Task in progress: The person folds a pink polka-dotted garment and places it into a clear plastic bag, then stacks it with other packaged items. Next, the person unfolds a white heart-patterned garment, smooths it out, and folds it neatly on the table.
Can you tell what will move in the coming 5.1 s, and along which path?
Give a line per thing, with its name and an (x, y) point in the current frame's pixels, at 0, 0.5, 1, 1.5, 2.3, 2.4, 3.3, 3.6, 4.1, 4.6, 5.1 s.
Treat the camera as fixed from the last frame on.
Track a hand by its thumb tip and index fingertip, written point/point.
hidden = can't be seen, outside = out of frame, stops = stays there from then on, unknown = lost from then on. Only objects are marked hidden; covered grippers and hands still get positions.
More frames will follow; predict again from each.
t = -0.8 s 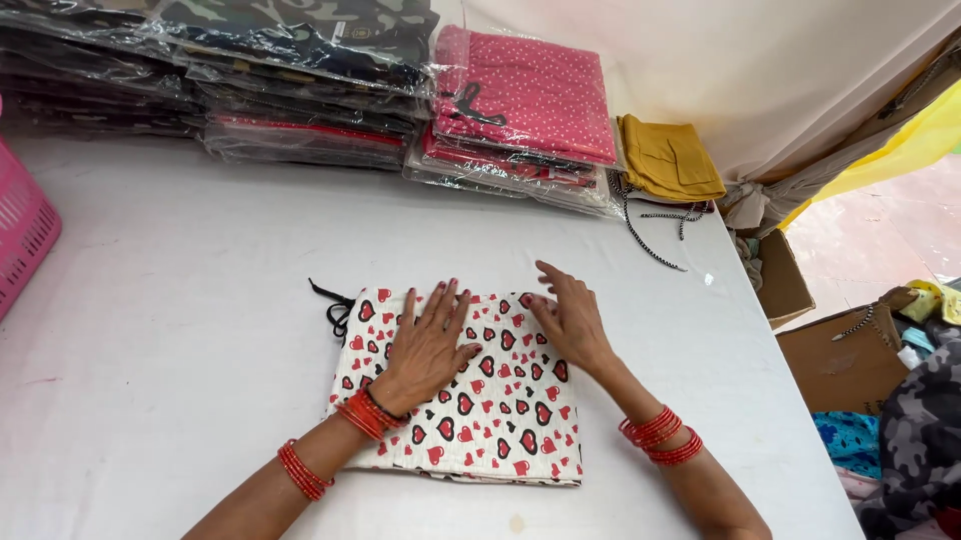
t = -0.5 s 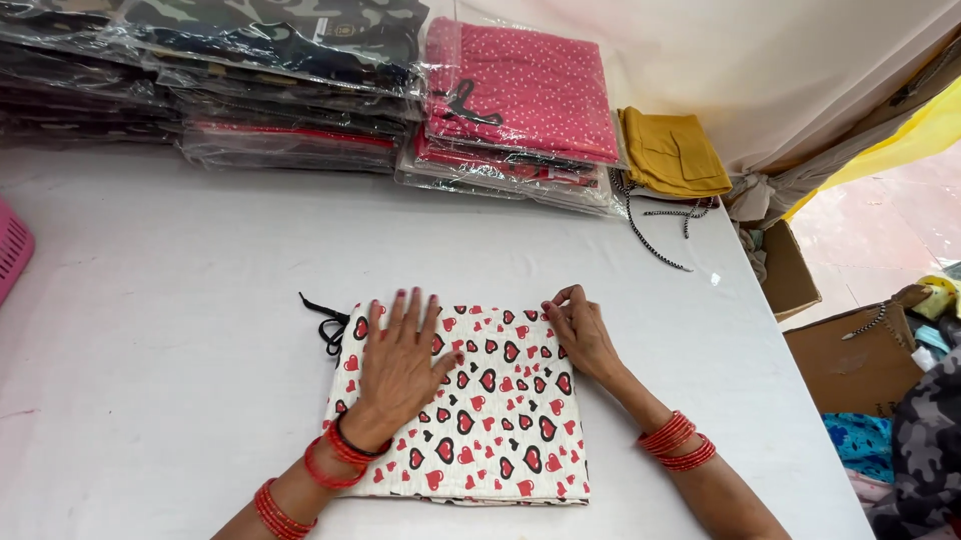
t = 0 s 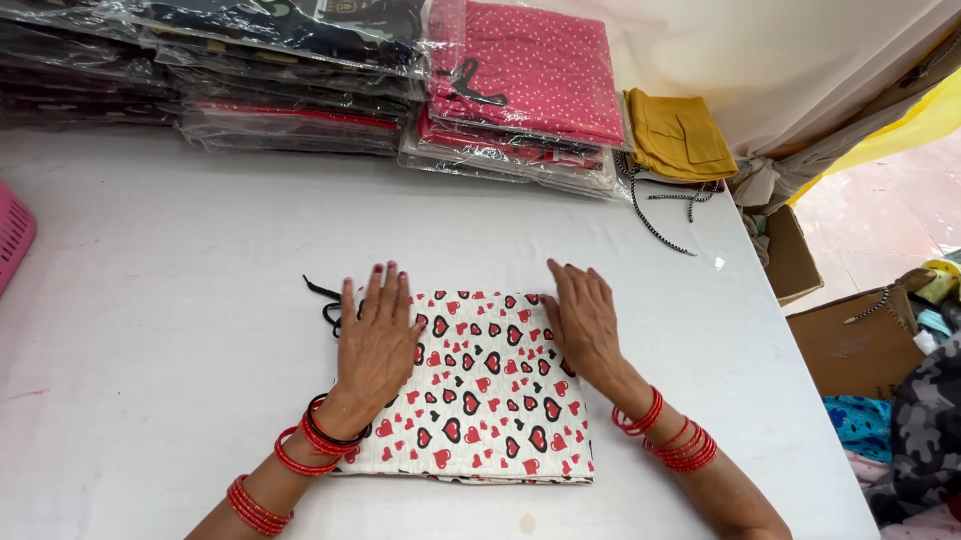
white heart-patterned garment: (464, 384) (464, 384) (464, 384) (464, 384) (464, 384) (464, 384) (488, 361) (547, 328) (513, 337) (489, 349) (491, 349)
left hand: (421, 322)/(402, 277) (428, 355)/(412, 305) (375, 409)/(349, 356) (453, 413)/(450, 355) (346, 445)/(398, 417) (344, 443)/(401, 426) (516, 348)/(563, 329) (635, 249)/(709, 223) (394, 264)/(373, 207) (424, 351)/(382, 283) (405, 402)/(398, 354)
right hand: (538, 302)/(547, 264) (522, 330)/(539, 288) (573, 400)/(588, 350) (490, 433)/(476, 371) (564, 503)/(553, 447) (568, 501)/(554, 446) (532, 468)/(527, 408) (528, 475)/(523, 439) (622, 325)/(608, 313) (576, 334)/(594, 294) (579, 373)/(578, 319)

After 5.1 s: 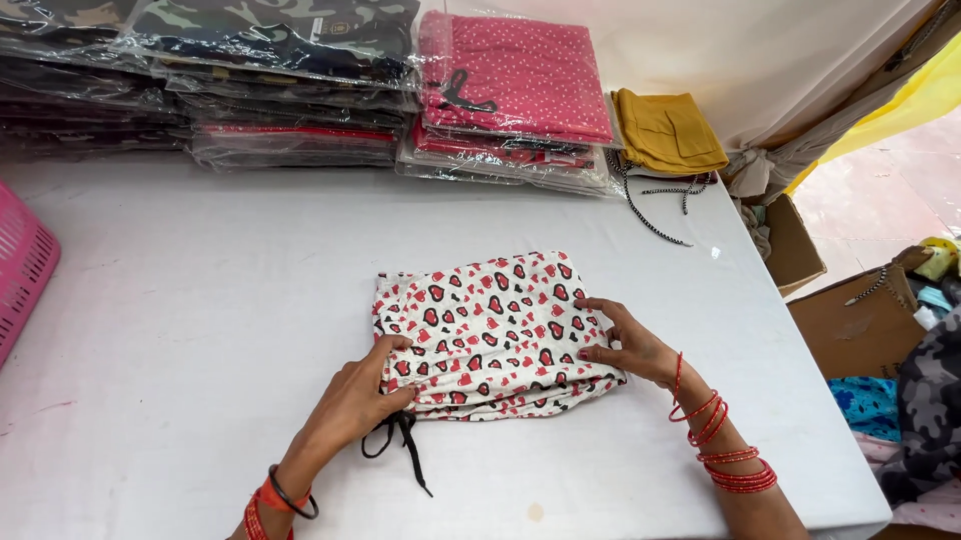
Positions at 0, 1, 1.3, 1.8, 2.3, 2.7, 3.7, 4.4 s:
left hand: (413, 391)/(404, 347) (457, 293)/(476, 272) (455, 278)/(483, 242) (459, 303)/(462, 265) (440, 287)/(443, 250) (504, 403)/(510, 350) (488, 310)/(508, 291) (447, 265)/(432, 266)
right hand: (579, 356)/(576, 306) (524, 437)/(492, 405) (524, 403)/(500, 367) (528, 288)/(538, 249) (560, 327)/(585, 280) (574, 386)/(574, 340) (463, 435)/(429, 400) (535, 342)/(543, 296)

